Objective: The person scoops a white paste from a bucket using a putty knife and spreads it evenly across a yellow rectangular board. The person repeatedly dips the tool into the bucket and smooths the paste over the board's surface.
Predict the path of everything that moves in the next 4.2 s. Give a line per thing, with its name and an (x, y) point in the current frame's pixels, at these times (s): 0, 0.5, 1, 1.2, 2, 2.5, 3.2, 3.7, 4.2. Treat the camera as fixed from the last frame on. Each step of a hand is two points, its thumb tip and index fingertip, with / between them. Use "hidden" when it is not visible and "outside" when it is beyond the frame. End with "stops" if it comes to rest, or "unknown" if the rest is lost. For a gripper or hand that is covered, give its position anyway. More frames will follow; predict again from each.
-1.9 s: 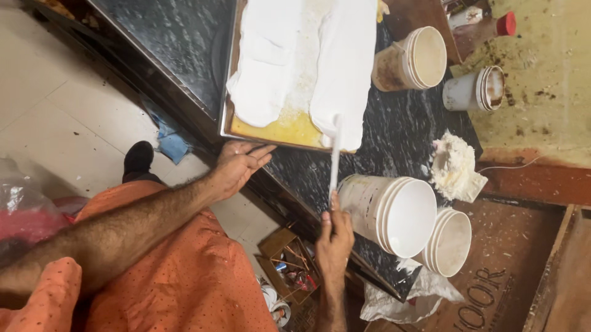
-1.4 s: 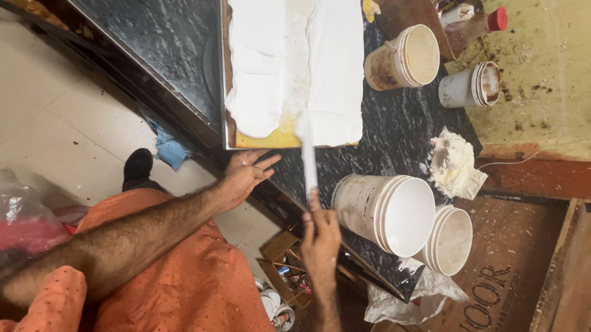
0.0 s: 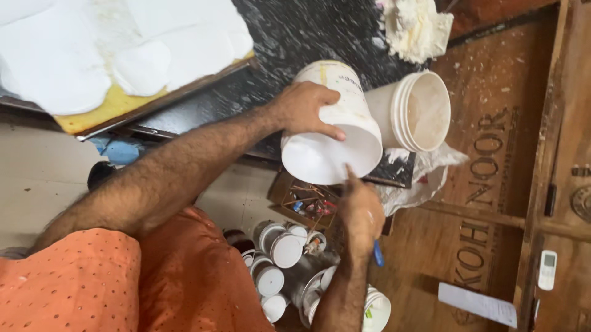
blue-handled palette knife: (351, 180) (315, 166) (327, 192) (304, 180) (300, 183) (314, 188) (307, 191) (296, 185) (313, 179)
white printed plastic cream bucket: (331, 124) (327, 111) (340, 109) (348, 111) (346, 118) (346, 123) (348, 121) (342, 121) (342, 102)
left hand: (340, 138)/(320, 111) (333, 150)/(316, 123) (330, 158)/(318, 130) (333, 166)/(322, 137) (337, 172)/(327, 142) (334, 175)/(330, 141) (338, 168)/(324, 139) (332, 174)/(321, 144) (342, 130)/(319, 112)
right hand: (340, 178)/(343, 158) (317, 173)/(317, 160) (320, 213)/(327, 193) (299, 194)/(305, 172) (294, 195)/(301, 175) (308, 206)/(312, 186) (304, 214)/(307, 183) (297, 192)/(307, 179) (298, 203)/(312, 180)

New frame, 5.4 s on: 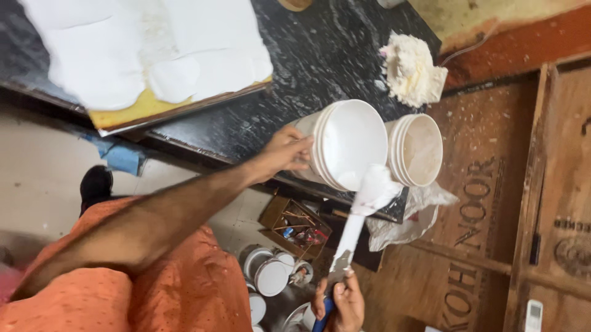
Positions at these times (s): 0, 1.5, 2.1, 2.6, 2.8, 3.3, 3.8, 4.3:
blue-handled palette knife: (349, 242) (251, 60) (202, 61) (181, 78) (215, 83) (219, 130) (243, 123) (246, 122)
rectangular yellow frosted cake on board: (152, 41) (197, 19) (199, 18) (204, 21) (194, 13) outside outside outside
white printed plastic cream bucket: (338, 145) (265, 158) stops
left hand: (310, 141)/(305, 138) (63, 63)/(88, 60) (69, 67)/(95, 67) (93, 79)/(117, 75) (124, 100)/(145, 97) (116, 146)/(119, 103) (124, 146)/(123, 105) (128, 147)/(128, 107)
right hand: (341, 288)/(339, 267) (266, 96)/(265, 74) (220, 98)/(216, 98) (214, 120)/(206, 112) (240, 126)/(225, 98) (235, 170)/(231, 145) (254, 170)/(249, 142) (252, 162)/(250, 136)

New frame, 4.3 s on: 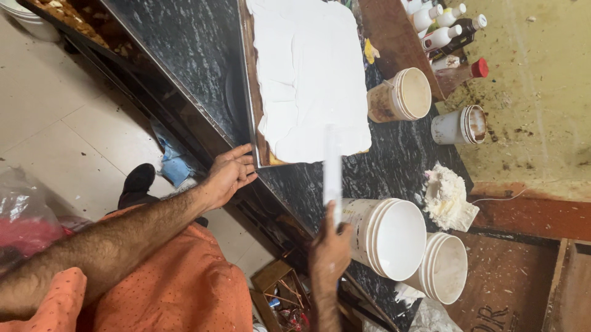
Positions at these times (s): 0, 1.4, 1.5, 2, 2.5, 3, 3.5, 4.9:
blue-handled palette knife: (332, 192) (432, 216) (405, 196) (362, 141) (348, 149) (353, 159) (287, 172) (305, 191)
left hand: (242, 177)/(250, 146) (193, 110)/(210, 114) (163, 80)/(213, 97) (202, 86)/(226, 105) (201, 90)/(227, 107) (201, 90)/(226, 107) (236, 140)/(245, 121) (253, 180)/(254, 145)
right hand: (323, 226)/(331, 204) (398, 244)/(402, 236) (385, 228)/(386, 220) (359, 164)/(365, 148) (347, 180)/(344, 178) (353, 188)/(356, 173) (299, 211)/(300, 189) (312, 225)/(317, 206)

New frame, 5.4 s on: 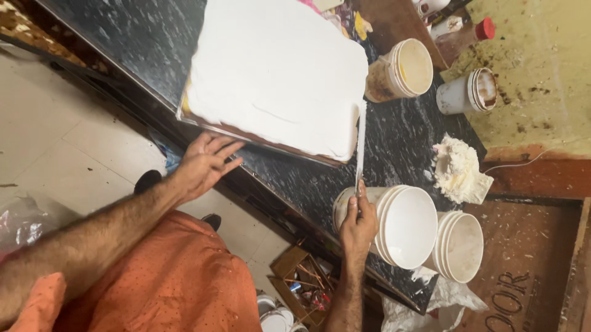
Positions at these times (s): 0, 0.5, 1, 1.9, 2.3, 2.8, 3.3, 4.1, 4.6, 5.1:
blue-handled palette knife: (360, 168) (281, 133) (358, 165) (343, 181) (350, 196) (284, 187) (359, 191) outside (415, 298) (350, 275)
rectangular yellow frosted cake on board: (275, 78) (272, 68) (269, 69) (273, 84) (283, 76) (279, 76) (275, 72) (277, 110) stops
white printed plastic cream bucket: (388, 224) (388, 224) (388, 224) (388, 224) (388, 224) (388, 224) (388, 224) (395, 232) (412, 226) (413, 221)
left hand: (220, 167)/(221, 131) (233, 187)/(234, 153) (192, 186)/(201, 148) (247, 213)/(258, 174) (218, 189)/(226, 152) (229, 201)/(239, 163) (229, 201)/(239, 165) (397, 207)/(370, 190) (425, 232)/(413, 210) (408, 246)/(400, 218)
right hand: (353, 197)/(362, 182) (295, 178)/(295, 152) (353, 190)/(361, 174) (336, 212)/(346, 194) (342, 227)/(352, 209) (290, 228)/(294, 205) (346, 221)/(357, 204) outside (401, 331)/(411, 308) (345, 277)/(352, 260)

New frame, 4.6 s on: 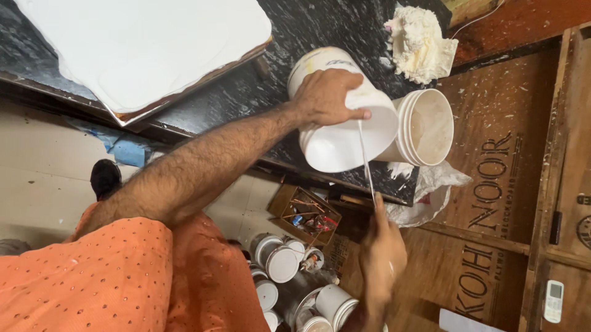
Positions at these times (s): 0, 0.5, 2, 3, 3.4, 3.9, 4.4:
blue-handled palette knife: (371, 186) (306, 189) (319, 161) (368, 154) (365, 133) (346, 114) (346, 114)
white printed plastic cream bucket: (340, 111) (334, 106) (336, 110) (340, 118) (333, 101) (333, 99) (346, 65)
left hand: (369, 115)/(353, 98) (353, 138)/(341, 111) (351, 135)/(336, 111) (355, 114)/(328, 104) (328, 73)/(314, 83) (305, 91)/(294, 93) (147, 134)/(142, 138)
right hand: (374, 222)/(378, 198) (309, 193)/(315, 174) (314, 161)/(316, 150) (375, 174)/(367, 151) (357, 159)/(345, 129) (318, 181)/(312, 153) (231, 171)/(218, 156)

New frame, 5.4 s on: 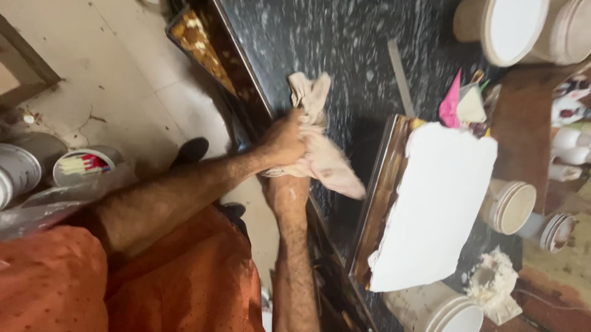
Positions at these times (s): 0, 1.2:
beige wiping cloth: (316, 143) (312, 165)
left hand: (308, 136)/(301, 107) (324, 169)/(321, 159)
right hand: (269, 163)/(275, 148) (302, 168)/(310, 158)

